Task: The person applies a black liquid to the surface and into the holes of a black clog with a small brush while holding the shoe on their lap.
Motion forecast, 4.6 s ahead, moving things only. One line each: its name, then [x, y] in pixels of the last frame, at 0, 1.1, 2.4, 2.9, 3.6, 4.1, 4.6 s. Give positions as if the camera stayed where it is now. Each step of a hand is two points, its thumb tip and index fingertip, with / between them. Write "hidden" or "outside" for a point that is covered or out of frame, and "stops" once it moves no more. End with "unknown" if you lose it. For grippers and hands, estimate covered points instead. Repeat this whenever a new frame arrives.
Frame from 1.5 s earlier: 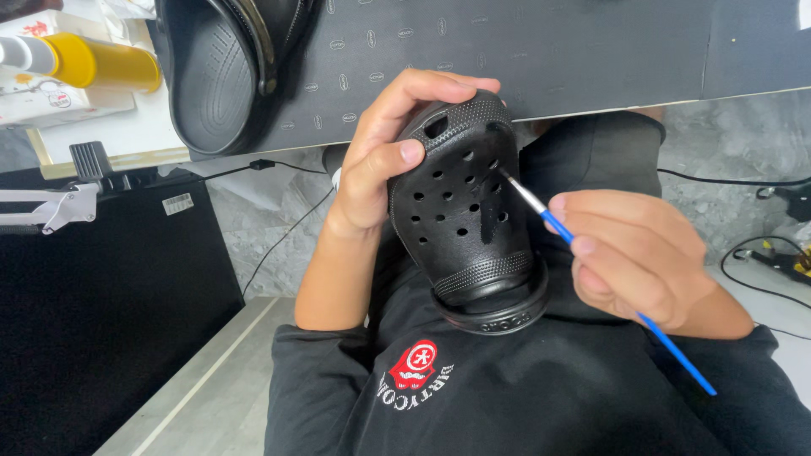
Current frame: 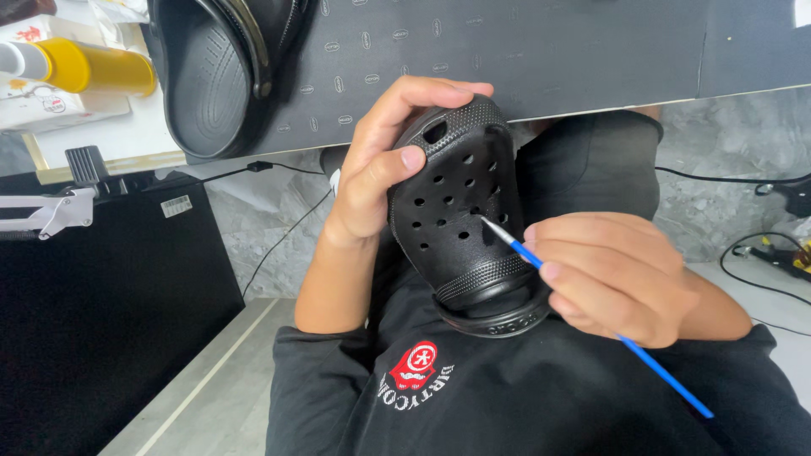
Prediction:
black clog with black strap: [466, 218] [471, 222] [468, 224] [468, 225] [468, 231] [467, 260] [466, 267]
blue-handled paintbrush: [587, 305] [608, 264] [575, 301] [590, 299] [575, 292] [711, 216] [752, 242]
left hand: [415, 157]/[459, 110] [419, 167]/[465, 116] [418, 165]/[463, 116] [418, 167]/[463, 117] [417, 173]/[463, 121] [405, 190]/[461, 130] [404, 184]/[464, 143]
right hand: [549, 277]/[561, 258] [568, 238]/[580, 220] [537, 263]/[556, 253] [551, 254]/[566, 247] [549, 247]/[561, 244] [720, 216]/[668, 189] [740, 253]/[711, 201]

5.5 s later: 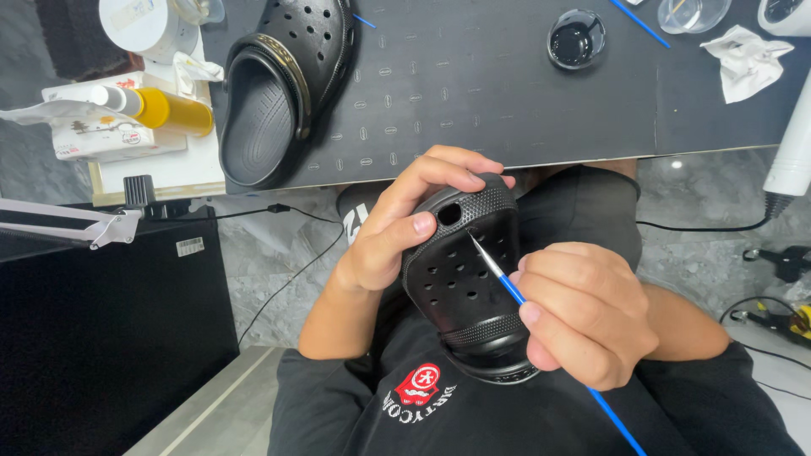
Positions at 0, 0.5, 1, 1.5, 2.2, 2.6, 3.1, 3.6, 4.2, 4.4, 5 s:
black clog with black strap: [466, 279] [469, 279] [472, 276] [470, 270] [470, 264] [472, 261] [471, 257] [472, 250] [484, 182] [492, 153] [479, 214]
blue-handled paintbrush: [554, 338] [565, 342] [594, 331] [551, 336] [561, 324] [561, 324] [553, 329] [566, 286] [618, 182] [632, 151] [623, 251]
left hand: [427, 218]/[474, 195] [429, 217]/[473, 192] [431, 216]/[474, 187] [431, 208]/[473, 181] [429, 203]/[471, 177] [430, 199]/[472, 173] [429, 193]/[473, 169] [429, 184]/[471, 161] [444, 106]/[488, 107] [452, 77]/[497, 80] [434, 150]/[484, 148]
right hand: [539, 358]/[545, 303] [534, 338]/[548, 295] [551, 303]/[578, 275] [524, 329]/[545, 287] [523, 306]/[543, 269] [520, 307]/[540, 269] [505, 317]/[524, 272] [518, 271]/[542, 240] [579, 177]/[590, 144] [597, 145]/[606, 117] [611, 265]/[607, 220]

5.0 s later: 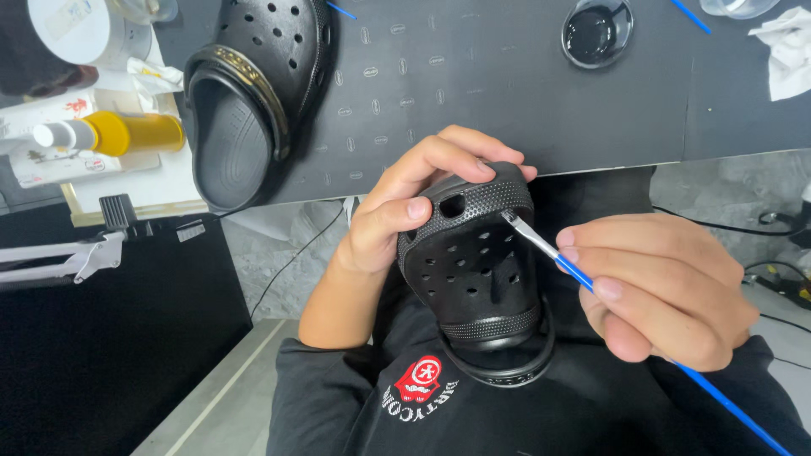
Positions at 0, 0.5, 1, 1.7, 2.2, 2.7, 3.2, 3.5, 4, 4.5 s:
black clog with black strap: [474, 272] [457, 309] [459, 307] [456, 262] [449, 257] [450, 257] [452, 270] [453, 278] [454, 284] [452, 284]
blue-handled paintbrush: [637, 329] [536, 416] [550, 415] [749, 90] [658, 85] [735, 38] [581, 309] [546, 318] [549, 333] [562, 355]
left hand: [420, 203]/[479, 189] [418, 246]/[469, 210] [414, 240]/[463, 203] [397, 180]/[453, 142] [392, 178]/[443, 131] [395, 176]/[448, 135] [395, 198]/[451, 160] [402, 208]/[453, 167] [401, 218]/[451, 173] [397, 221]/[448, 175]
right hand: [623, 349]/[620, 284] [501, 419]/[527, 358] [477, 402]/[504, 344] [715, 58]/[691, 60] [613, 48]/[617, 68] [759, 3]/[716, 37] [541, 306]/[544, 261] [507, 313]/[518, 277] [506, 315]/[517, 285] [519, 339]/[525, 307]

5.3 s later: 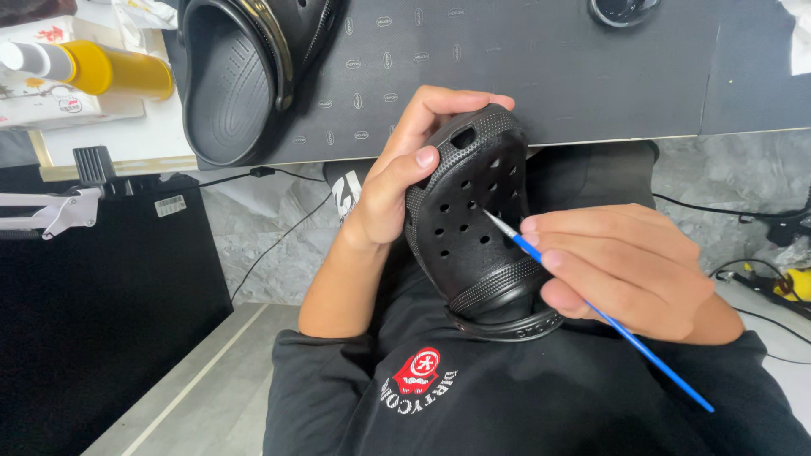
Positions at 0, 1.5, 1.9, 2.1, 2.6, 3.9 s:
blue-handled paintbrush: [590, 304] [603, 307] [574, 303] [593, 316] [572, 304] [567, 308]
right hand: [536, 283]/[549, 249] [537, 287]/[558, 250] [521, 294]/[544, 256] [528, 302]/[548, 261] [522, 300]/[540, 259] [529, 289]/[553, 255]

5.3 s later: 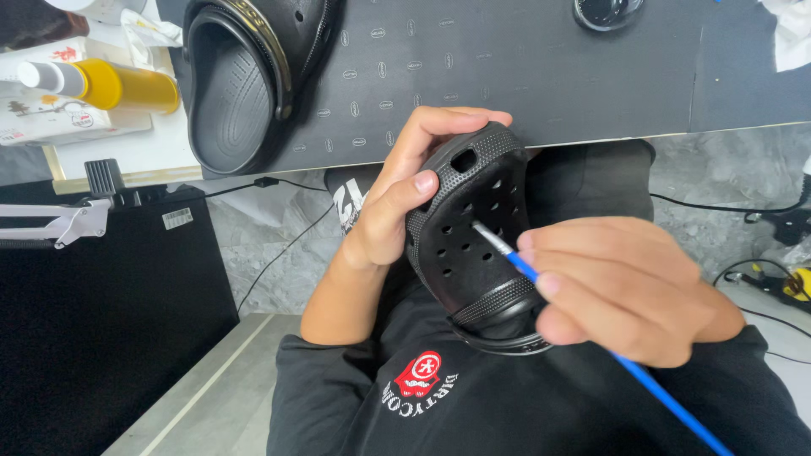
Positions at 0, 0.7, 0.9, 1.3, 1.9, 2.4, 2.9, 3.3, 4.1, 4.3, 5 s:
black clog with black strap: [474, 239] [469, 226] [470, 225] [474, 225] [476, 226] [465, 213] [457, 190] [465, 236] [478, 236] stops
blue-handled paintbrush: [596, 334] [618, 226] [588, 245] [579, 273] [610, 252] [653, 142] [640, 117] [640, 211] [639, 276] [648, 206] [645, 157]
left hand: [425, 178]/[472, 135] [412, 147]/[465, 118] [414, 150]/[468, 117] [416, 150]/[469, 117] [418, 152]/[471, 119] [410, 124]/[461, 89] [375, 95]/[428, 53] [401, 148]/[466, 115] [417, 157]/[476, 121] [418, 161]/[478, 124] [426, 162]/[482, 127]
right hand: [535, 315]/[555, 264] [571, 219]/[584, 187] [538, 231]/[561, 206] [536, 252]/[560, 225] [545, 234]/[558, 200] [662, 133]/[646, 131] [620, 113]/[613, 104] [609, 217]/[615, 173] [559, 257]/[569, 217] [594, 198]/[591, 168] [625, 151]/[606, 145]

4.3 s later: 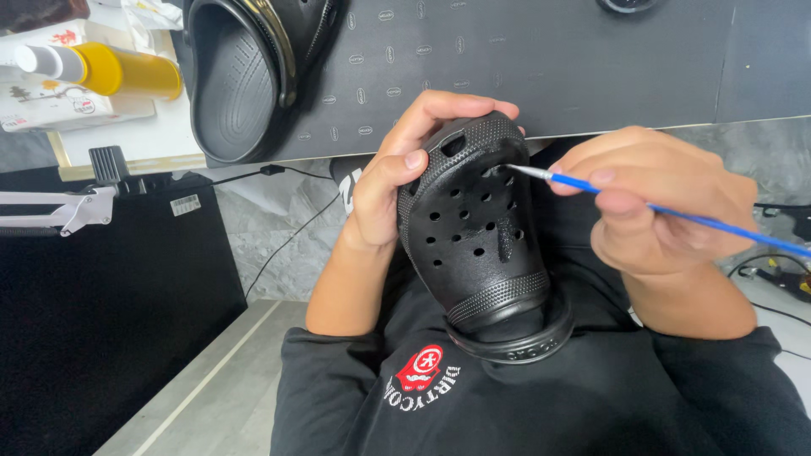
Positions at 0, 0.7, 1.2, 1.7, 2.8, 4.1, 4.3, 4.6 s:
blue-handled paintbrush: [655, 208] [654, 156] [636, 269] [550, 323] outside [604, 256] [615, 266] [611, 282]
left hand: [416, 155]/[480, 117] [424, 157]/[484, 120] [430, 159]/[485, 119] [432, 158]/[488, 115] [422, 128]/[475, 98] [433, 143]/[497, 107] stops
right hand: [598, 199]/[596, 166] [632, 150]/[613, 142] [553, 235]/[572, 197] [486, 301]/[504, 267] outside [538, 244]/[541, 210] [540, 253]/[546, 215] [534, 257]/[545, 230]

